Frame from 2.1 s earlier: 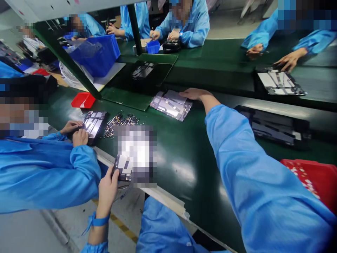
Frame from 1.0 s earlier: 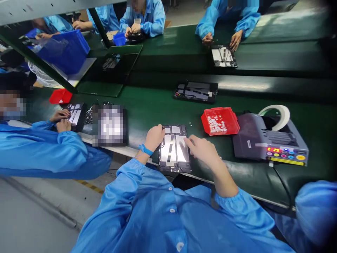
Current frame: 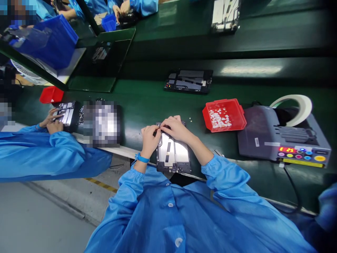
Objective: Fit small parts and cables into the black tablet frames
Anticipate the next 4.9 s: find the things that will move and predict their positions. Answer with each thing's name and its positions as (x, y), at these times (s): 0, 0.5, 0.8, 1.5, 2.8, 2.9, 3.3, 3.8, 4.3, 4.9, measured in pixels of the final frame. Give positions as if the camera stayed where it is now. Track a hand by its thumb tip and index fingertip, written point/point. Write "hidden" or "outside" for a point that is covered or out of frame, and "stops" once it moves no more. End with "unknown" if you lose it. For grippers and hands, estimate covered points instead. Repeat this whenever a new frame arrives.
right hand: (160, 127)/(161, 131) (161, 127)/(161, 131) (162, 127)/(162, 130) (163, 128)/(163, 131) (161, 124)/(161, 128) (160, 125)/(160, 129) (160, 125)/(160, 129) (225, 108)/(221, 106) (167, 124)/(168, 128) (163, 125)/(165, 128)

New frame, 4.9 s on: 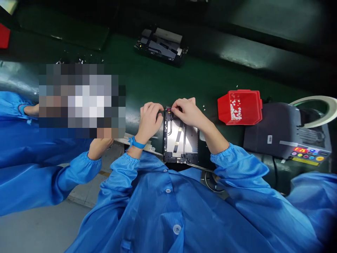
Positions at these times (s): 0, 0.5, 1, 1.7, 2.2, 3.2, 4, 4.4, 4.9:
small white tape strip: hidden hidden hidden hidden hidden hidden (174, 112) (175, 108) (184, 111)
left hand: (158, 115)/(164, 113) (158, 117)/(168, 114) (158, 117)/(168, 113) (160, 120)/(171, 114) (161, 120)/(171, 115) (166, 120)/(178, 109) (166, 124)/(176, 116) stops
right hand: (172, 109)/(173, 113) (173, 109)/(174, 114) (173, 110)/(174, 115) (174, 109)/(174, 114) (174, 109)/(174, 114) (314, 160)/(290, 163) (174, 112)/(175, 114) (174, 108)/(174, 110) (185, 113)/(183, 112)

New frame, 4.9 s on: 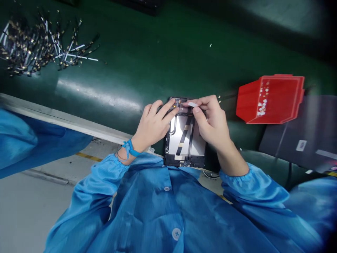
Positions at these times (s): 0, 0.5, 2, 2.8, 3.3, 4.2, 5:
small white tape strip: (192, 105) (188, 108) (183, 111) (184, 112) (184, 112) (182, 111) (179, 102)
left hand: (164, 121)/(179, 110) (172, 110)/(172, 106) (174, 104)/(170, 106) (173, 107)/(172, 106) (174, 106)/(172, 107) (172, 118)/(176, 111) (171, 118)/(176, 110)
right hand: (195, 109)/(191, 106) (190, 113)/(190, 113) (186, 117)/(184, 116) (188, 116)/(185, 116) (189, 117)/(185, 117) (184, 118)/(182, 118) (177, 103)/(180, 104)

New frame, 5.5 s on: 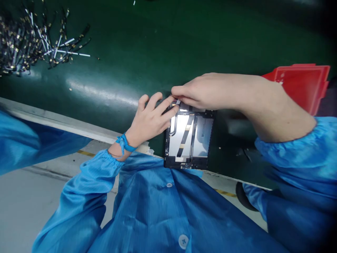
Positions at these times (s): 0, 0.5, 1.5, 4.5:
black tablet frame: (189, 134) (188, 135) (190, 144) (58, 107)
black tablet frame: hidden hidden outside (216, 141)
left hand: (174, 119)/(174, 110) (168, 116)/(178, 106) (161, 139)/(167, 128) unknown
right hand: (176, 103)/(178, 103) (177, 102)/(177, 103) (172, 101)/(179, 96) (242, 131)/(230, 133)

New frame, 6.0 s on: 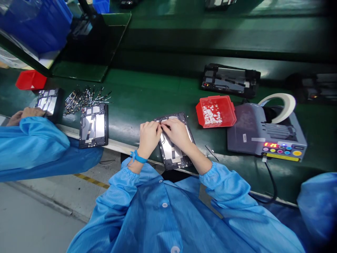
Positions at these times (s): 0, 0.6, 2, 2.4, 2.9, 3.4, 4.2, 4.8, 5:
left hand: (159, 126)/(161, 130) (159, 126)/(160, 130) (160, 124)/(160, 129) (159, 125)/(158, 131) (157, 124)/(159, 130) (157, 124)/(159, 131) (158, 123)/(158, 129) (152, 119)/(157, 118) (150, 121)/(155, 118)
right hand: (162, 126)/(160, 127) (164, 125)/(164, 127) (164, 118)/(162, 121) (160, 123)/(159, 125) (162, 122)/(162, 125) (161, 122)/(160, 126) (192, 112)/(188, 113) (161, 123)/(163, 126) (162, 123)/(164, 126)

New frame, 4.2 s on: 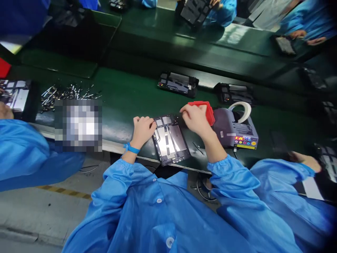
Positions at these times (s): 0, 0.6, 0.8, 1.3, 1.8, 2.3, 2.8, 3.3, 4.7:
left hand: (153, 123)/(153, 130) (149, 119)/(153, 119) (146, 122)/(150, 119) (149, 130)/(155, 125) (147, 132)/(155, 128) (148, 132)/(155, 127) (148, 132)/(156, 127) (148, 133)/(155, 126) (152, 136)/(157, 127)
right hand: (184, 114)/(179, 114) (156, 124)/(158, 126) (156, 123)/(159, 126) (157, 124)/(158, 128) (156, 124)/(157, 128) (156, 122)/(158, 125) (157, 121)/(158, 125) (156, 120)/(156, 124) (159, 121)/(163, 122)

